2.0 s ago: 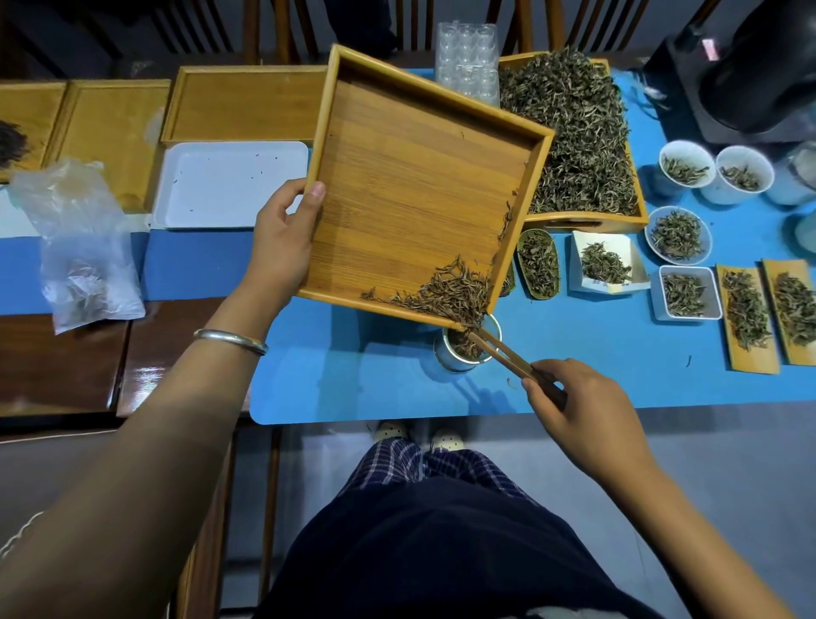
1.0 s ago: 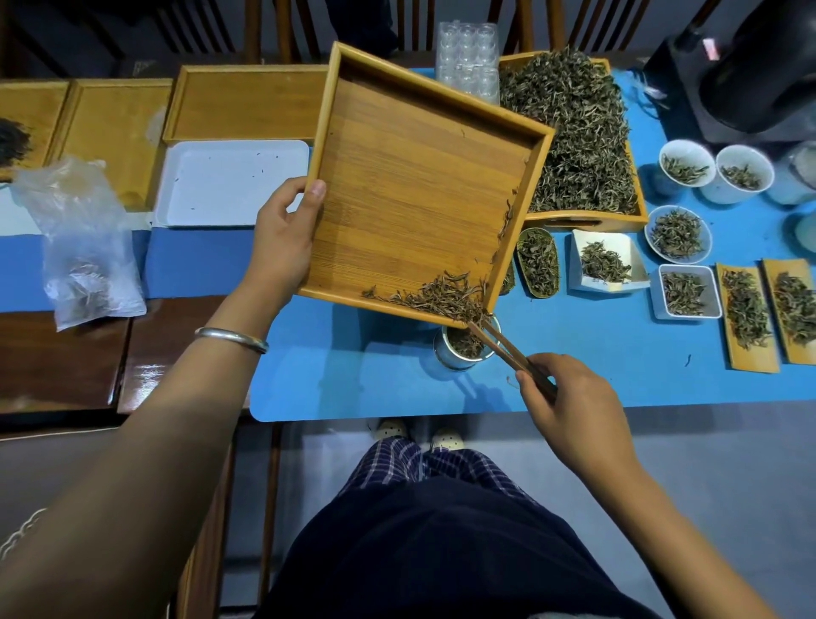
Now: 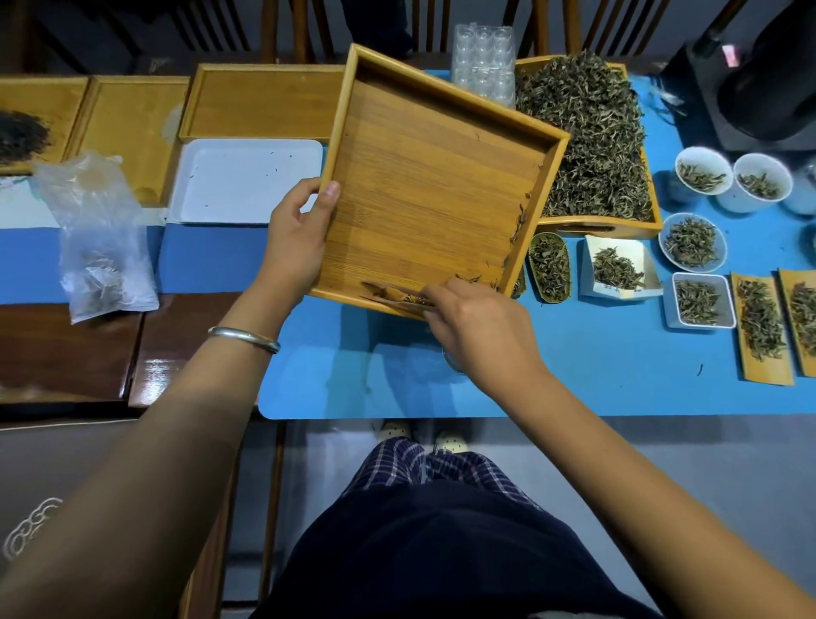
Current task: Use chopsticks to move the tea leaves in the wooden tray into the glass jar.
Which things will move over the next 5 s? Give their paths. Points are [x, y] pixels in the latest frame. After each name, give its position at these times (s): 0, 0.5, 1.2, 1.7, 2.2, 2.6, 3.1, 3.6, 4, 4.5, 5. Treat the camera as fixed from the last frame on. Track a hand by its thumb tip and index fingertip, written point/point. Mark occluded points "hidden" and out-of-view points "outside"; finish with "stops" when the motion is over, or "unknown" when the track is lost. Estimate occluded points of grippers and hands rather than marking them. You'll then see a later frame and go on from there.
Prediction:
wooden tea tongs (chopsticks): [411, 300] [480, 318] [527, 339] [518, 334] [432, 298] [492, 321] [530, 340] [521, 199] [536, 194] [524, 248] [507, 316]
small heap of dried tea leaves: [427, 296] [466, 303] [485, 325] [476, 344] stops
right hand: [432, 306]/[433, 300] [501, 335]/[498, 315] [551, 356]/[552, 339] [521, 346]/[522, 330] [452, 302]/[456, 302] [511, 333]/[510, 320] [556, 353]/[556, 342] [521, 206]/[542, 211] [533, 194]/[551, 201] [520, 243]/[534, 251] [499, 310]/[516, 318]

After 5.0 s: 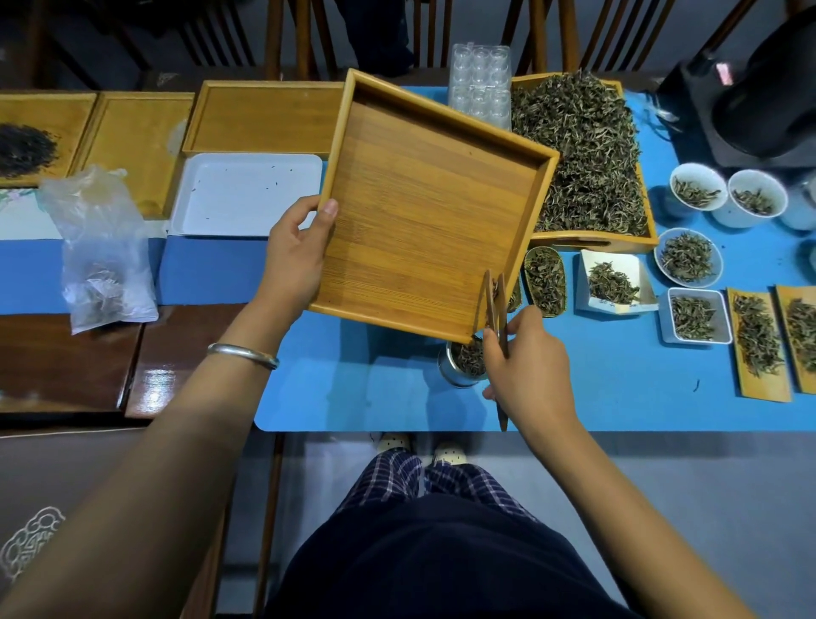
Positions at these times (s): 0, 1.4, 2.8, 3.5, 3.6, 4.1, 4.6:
square wooden tray with a notched corner: [431, 211] [433, 212] [409, 251] [333, 266] [296, 267] [204, 296] [219, 310]
wooden tea tongs (chopsticks): [498, 332] [481, 193] [525, 268] [453, 262] [417, 258] [310, 300] [309, 316]
left hand: [329, 202]/[341, 209] [335, 200]/[344, 209] [311, 235]/[330, 247] [233, 268]/[257, 282] [200, 270]/[224, 285] [125, 295]/[148, 298] [155, 312]/[163, 311]
right hand: [490, 327]/[507, 334] [482, 196]/[502, 196] [498, 268]/[514, 299] [428, 263]/[455, 295] [393, 260]/[418, 292] [293, 295]/[310, 322] [295, 313]/[307, 334]

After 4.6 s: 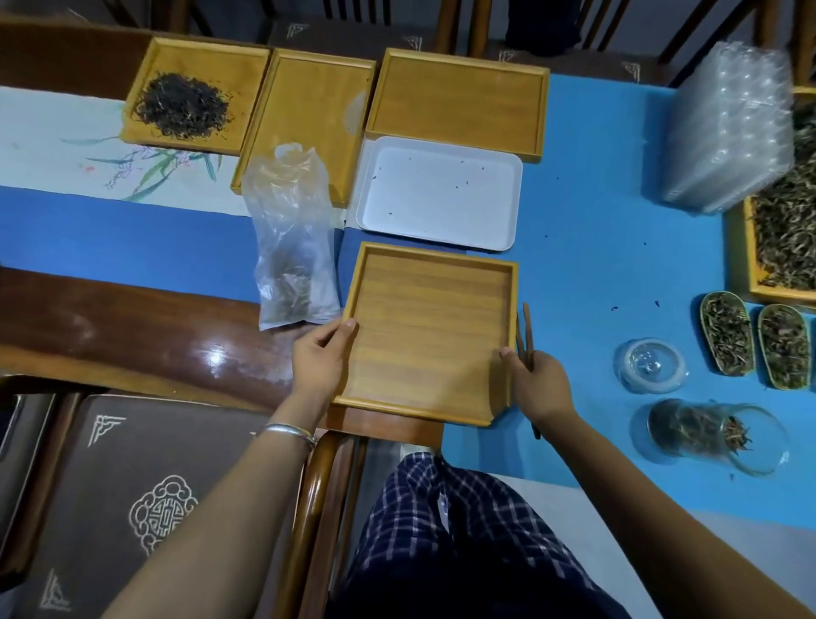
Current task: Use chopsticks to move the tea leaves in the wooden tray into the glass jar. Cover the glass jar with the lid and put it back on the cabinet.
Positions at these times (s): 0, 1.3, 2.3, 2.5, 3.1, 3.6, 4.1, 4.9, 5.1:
wooden tea tongs (chopsticks): [527, 355] [537, 332] outside outside outside outside outside outside outside
clear glass jar: [714, 433] [714, 433] [714, 433] [714, 433] [715, 435] [682, 405] [670, 413] stops
small heap of dried tea leaves: [701, 430] [701, 430] [701, 430] [701, 430] [699, 432] [665, 401] [652, 408] stops
left hand: [351, 321]/[355, 320] [363, 304]/[353, 294] [702, 440]/[700, 404] [728, 460]/[709, 410] [760, 483]/[741, 406] [727, 448]/[708, 383] [713, 460]/[685, 393] [714, 457]/[690, 387] [709, 455]/[686, 386]
right hand: [506, 347]/[524, 376] [520, 341]/[530, 361] outside outside outside outside outside outside outside

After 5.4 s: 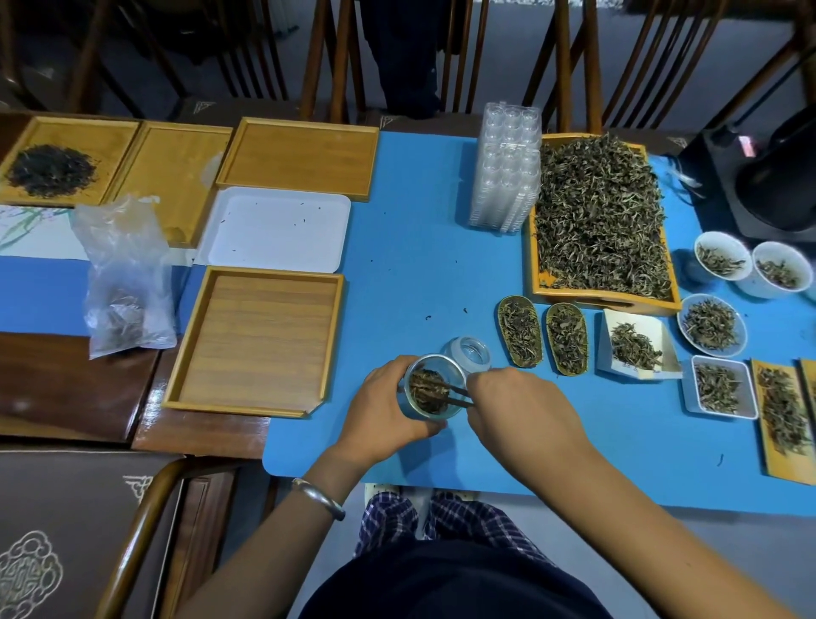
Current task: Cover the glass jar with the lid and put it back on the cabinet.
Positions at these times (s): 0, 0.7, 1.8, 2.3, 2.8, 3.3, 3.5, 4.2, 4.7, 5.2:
wooden tea tongs (chopsticks): [459, 396] [449, 405] [384, 261] [334, 249] [347, 265] stops
clear glass jar: [430, 389] [426, 392] [330, 324] [247, 292] [274, 297] [374, 309] [389, 330] [404, 363] [387, 356] [394, 343]
round glass lid with a knob: [467, 355] [467, 355] [467, 355] [467, 355] [467, 355] [467, 355] [463, 355] [466, 356] [454, 346] [455, 321]
small heap of dried tea leaves: [428, 391] [422, 393] [327, 324] [242, 289] [270, 294] [372, 307] [389, 330] [405, 363] [387, 355] [392, 343]
left hand: [445, 424]/[429, 367] [436, 425]/[422, 367] [359, 349]/[326, 304] [271, 309]/[235, 274] [292, 310]/[264, 280] [392, 334]/[372, 296] [414, 360]/[388, 319] [430, 393]/[403, 352] [411, 384]/[385, 344] [412, 378]/[394, 329]
right hand: [489, 396]/[490, 406] [482, 396]/[478, 408] [389, 278]/[399, 270] [340, 259]/[343, 254] [356, 267]/[369, 247] [448, 327]/[473, 307] [446, 375]/[470, 327] [449, 373]/[482, 354] [436, 363]/[463, 329] [441, 359]/[449, 293]

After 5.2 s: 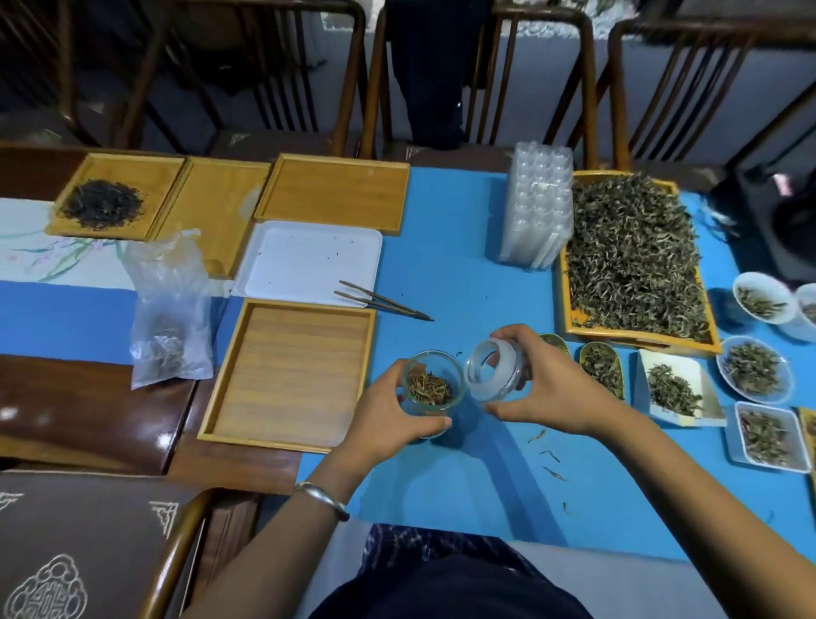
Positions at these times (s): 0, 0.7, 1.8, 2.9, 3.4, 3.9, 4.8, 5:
clear glass jar: [431, 385] [426, 412] [445, 441] [458, 446] [452, 407] [438, 390] [656, 477] outside
round glass lid with a knob: [496, 369] [441, 391] [473, 369] [475, 374] [485, 369] [451, 339] [700, 427] outside
small heap of dried tea leaves: [430, 387] hidden [438, 469] [453, 474] [447, 407] [432, 419] [628, 497] outside
left hand: [451, 423]/[432, 373] [451, 444]/[435, 385] [467, 444]/[481, 393] [494, 445]/[482, 400] [495, 424]/[461, 375] [473, 399]/[448, 346] [685, 509]/[691, 446] outside
right hand: [483, 407]/[490, 339] [434, 436]/[412, 353] [446, 383]/[427, 359] [455, 399]/[429, 373] [485, 332]/[460, 317] [434, 441]/[443, 387] [616, 510]/[657, 476] outside

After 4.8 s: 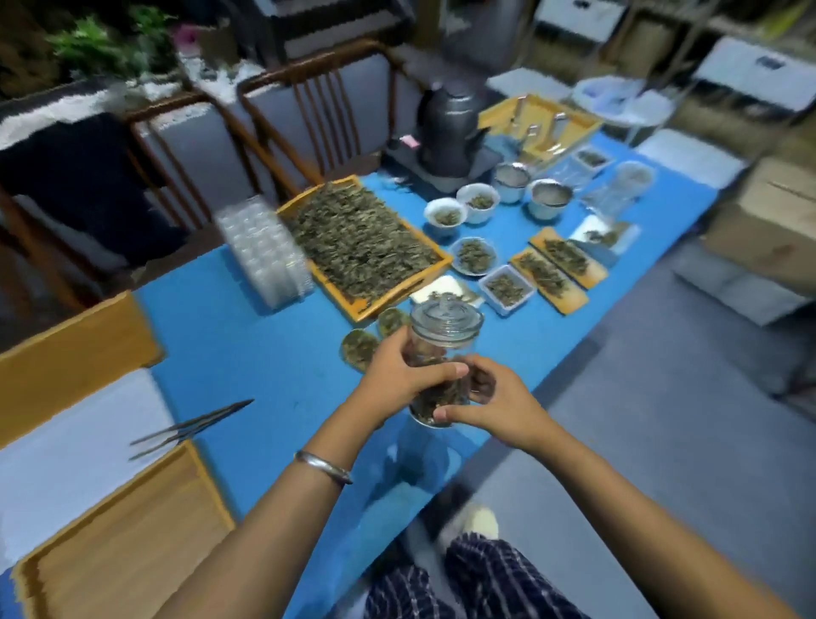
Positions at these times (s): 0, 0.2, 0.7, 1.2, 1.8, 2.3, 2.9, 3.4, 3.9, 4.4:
clear glass jar: [440, 370] [574, 327] outside outside outside outside outside outside outside outside
round glass lid with a knob: [446, 318] [595, 271] outside outside outside outside outside outside outside outside
small heap of dried tea leaves: [437, 397] [563, 352] outside outside outside outside outside outside outside outside
left hand: [462, 374]/[443, 334] [591, 337]/[587, 296] outside outside outside outside outside outside outside outside
right hand: [436, 412]/[442, 368] [557, 370]/[571, 329] outside outside outside outside outside outside outside outside

